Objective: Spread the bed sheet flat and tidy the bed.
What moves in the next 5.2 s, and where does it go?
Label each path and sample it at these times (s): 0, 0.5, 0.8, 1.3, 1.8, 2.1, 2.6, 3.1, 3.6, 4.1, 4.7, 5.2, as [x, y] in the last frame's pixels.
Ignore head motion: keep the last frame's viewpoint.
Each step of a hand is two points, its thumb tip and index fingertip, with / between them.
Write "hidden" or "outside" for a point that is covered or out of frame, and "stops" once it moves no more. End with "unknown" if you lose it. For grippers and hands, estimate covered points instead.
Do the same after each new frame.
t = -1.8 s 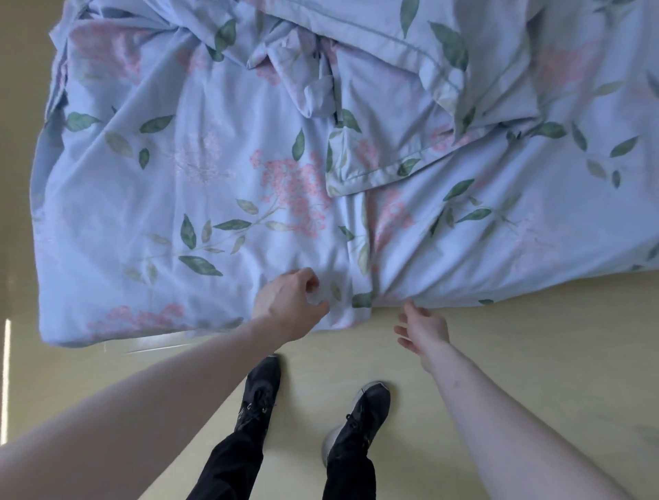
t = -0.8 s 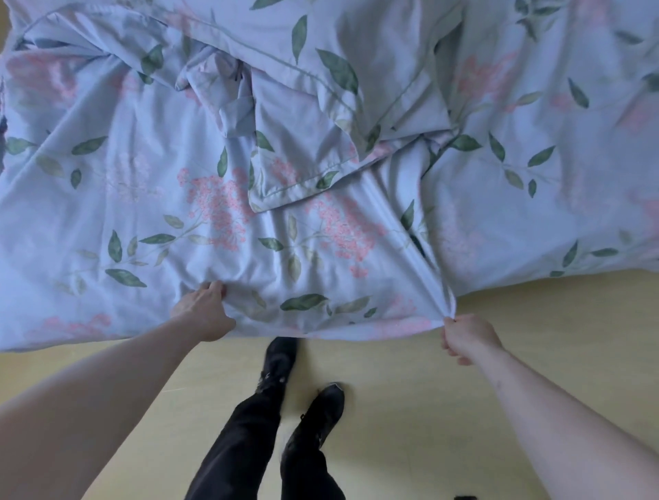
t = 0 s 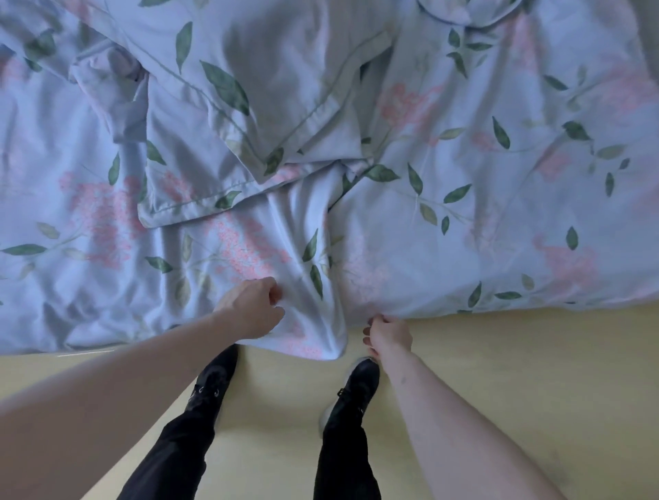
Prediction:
light blue floral top sheet: [350, 211] [359, 212] [364, 220] [377, 207] [398, 196] [411, 199] [404, 198] [442, 190] [419, 191] [456, 186] [471, 182] [503, 177]
left hand: [277, 308]/[278, 299] [301, 312]/[296, 301] [305, 320]/[295, 301] [302, 333]/[299, 306] [448, 293]/[441, 287] [512, 299]/[493, 280] [499, 302]/[479, 288] [481, 317]/[456, 290] [493, 327]/[476, 316] [629, 313]/[605, 306] [626, 310]/[616, 306] [649, 293]/[634, 285]
right hand: [380, 318]/[369, 328] [425, 328]/[427, 347] [465, 332]/[461, 354] [516, 346]/[512, 353] [557, 304]/[547, 326] [560, 288]/[548, 304] [564, 296]/[550, 314] outside outside outside outside outside

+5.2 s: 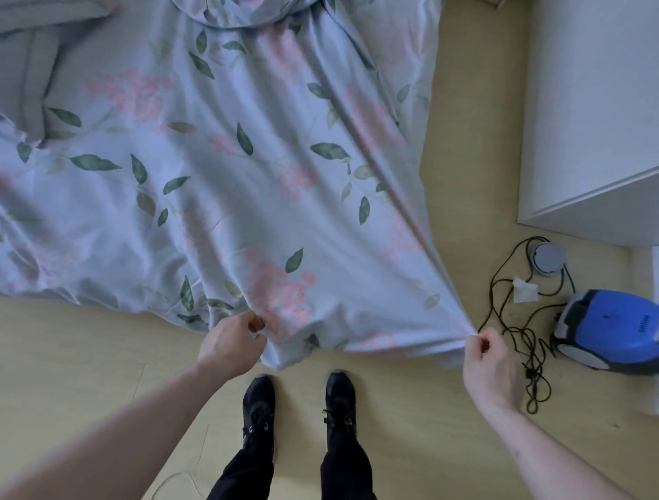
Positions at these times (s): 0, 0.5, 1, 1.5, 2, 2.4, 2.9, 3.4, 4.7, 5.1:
light blue floral top sheet: [216, 180] [235, 183] [243, 180] [220, 185] [212, 197] [189, 193] outside stops
left hand: [257, 332]/[261, 322] [291, 335]/[287, 322] [304, 341]/[282, 347] [271, 329]/[279, 340] [263, 350]/[262, 356] [264, 373]/[269, 346] outside unknown
right hand: [480, 337]/[480, 354] [459, 350]/[461, 354] [367, 324]/[380, 332] [362, 356]/[378, 360] [393, 371]/[387, 369] [356, 372]/[350, 360] [129, 489]/[114, 418] unknown

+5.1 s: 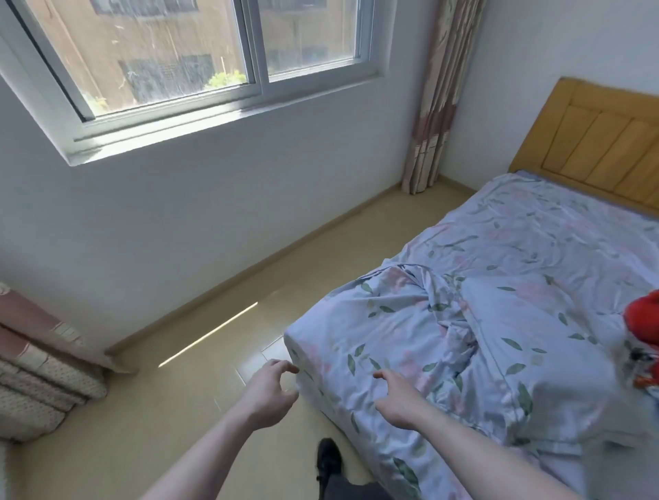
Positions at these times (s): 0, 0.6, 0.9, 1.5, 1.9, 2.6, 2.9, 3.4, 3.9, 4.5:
light blue floral top sheet: [432, 397] [432, 397] [432, 397] [432, 397] [432, 397] [432, 397] [432, 397] [382, 369] [386, 343] [407, 338]
left hand: [291, 385]/[301, 368] [241, 267]/[250, 261] [242, 242]/[253, 239] [275, 221]/[286, 225] [310, 209]/[317, 210] [361, 211]/[367, 220] [375, 220]/[380, 229] [385, 260]/[394, 273] [380, 241]/[382, 239] [408, 220]/[408, 220]
right hand: [382, 396]/[375, 370] [310, 289]/[309, 280] [299, 258]/[303, 252] [303, 274]/[317, 275] [325, 256]/[337, 260] [353, 245]/[364, 254] [357, 244]/[365, 254] [342, 275]/[350, 284] [346, 268]/[353, 266] [347, 265]/[341, 263]

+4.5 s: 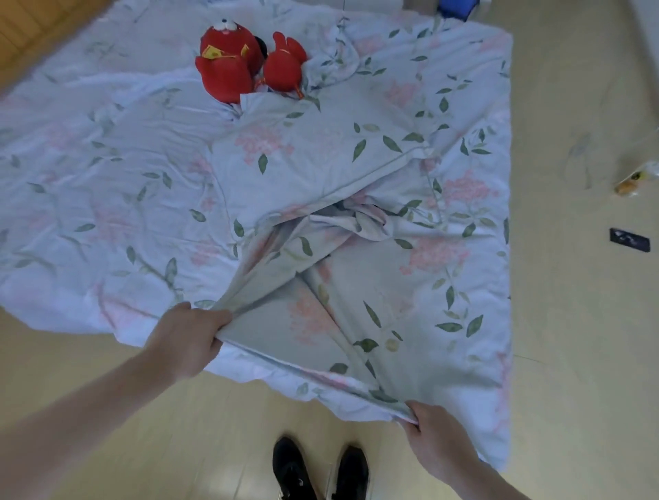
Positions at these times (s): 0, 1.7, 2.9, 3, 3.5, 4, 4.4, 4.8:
light blue floral top sheet: [402, 268] [297, 213] [92, 148] [93, 146] [108, 126] [181, 131] [112, 116] [69, 138]
plump floral pillow: [314, 155] [304, 143] [196, 83] [181, 74] [179, 133] stops
left hand: [205, 341]/[211, 339] [184, 223]/[178, 239] outside outside outside outside outside outside
right hand: [399, 415]/[410, 432] [266, 99]/[273, 111] [150, 49]/[159, 59] [131, 55]/[148, 70] [112, 253]/[130, 234] [66, 255]/[118, 250] [9, 189]/[50, 233] outside

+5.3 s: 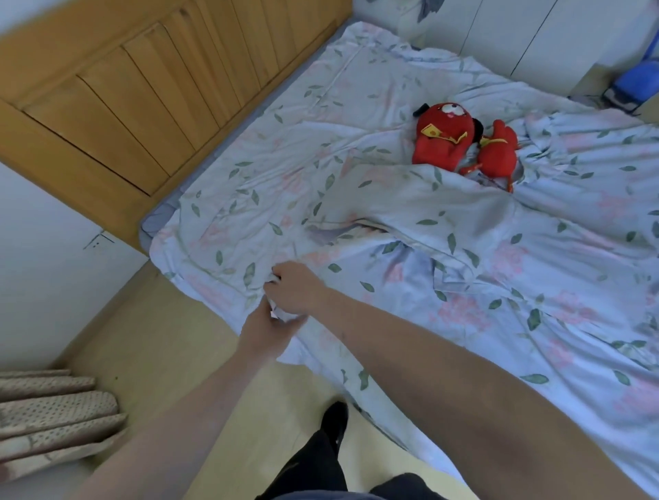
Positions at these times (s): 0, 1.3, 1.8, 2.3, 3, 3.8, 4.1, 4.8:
light blue floral top sheet: [505, 320] [554, 395] [551, 402] [558, 424] [590, 433] [599, 433] [577, 422] [567, 411]
left hand: [298, 316]/[285, 311] [222, 314]/[221, 313] [282, 304]/[272, 299] [273, 362]/[272, 335] [386, 378]/[394, 379] [372, 347]/[371, 352] [323, 370]/[324, 363] [300, 324]/[305, 321]
right hand: [277, 281]/[288, 287] [382, 408]/[394, 438] [425, 438]/[433, 460] [398, 435]/[408, 462] [450, 448]/[453, 441] [469, 456]/[474, 489] [466, 468]/[474, 499] [466, 481]/[465, 497]

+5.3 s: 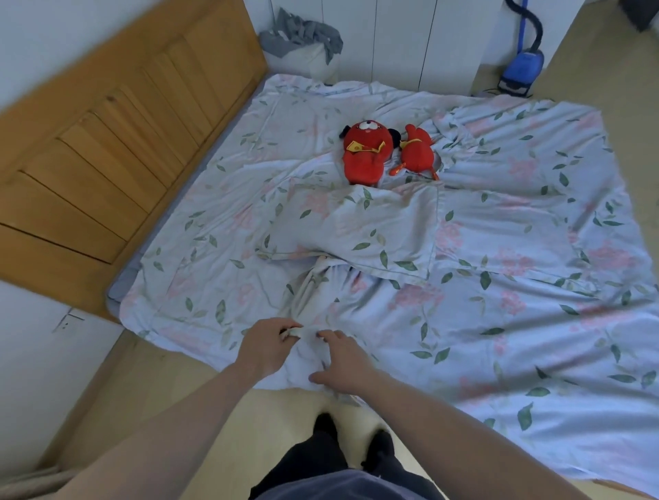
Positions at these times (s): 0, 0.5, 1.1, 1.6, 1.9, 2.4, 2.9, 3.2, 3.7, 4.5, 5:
light blue floral top sheet: [474, 320] [422, 298] [383, 288] [349, 284] [333, 250] [311, 236] [320, 239] [321, 262] [324, 278] [327, 293] [267, 287]
plump floral pillow: [355, 229] [355, 229] [355, 229] [345, 230] [333, 200] [292, 125] [283, 170] stops
left hand: [296, 334]/[304, 334] [237, 349]/[248, 345] [285, 285]/[283, 283] [311, 279]/[307, 281] [276, 254]/[272, 263] [236, 241]/[235, 252] [246, 284]/[245, 284] [237, 317]/[235, 319] [240, 336]/[234, 335] [186, 314]/[184, 332] [129, 274]/[113, 291]
right hand: [310, 373]/[320, 333] [282, 356]/[284, 355] [321, 273]/[333, 260] [336, 243]/[334, 235] [340, 183]/[332, 174] [287, 140]/[283, 123] [292, 261]/[295, 252] [278, 298]/[283, 291] [271, 329]/[277, 320] [221, 392]/[245, 356] [219, 352]/[217, 352]

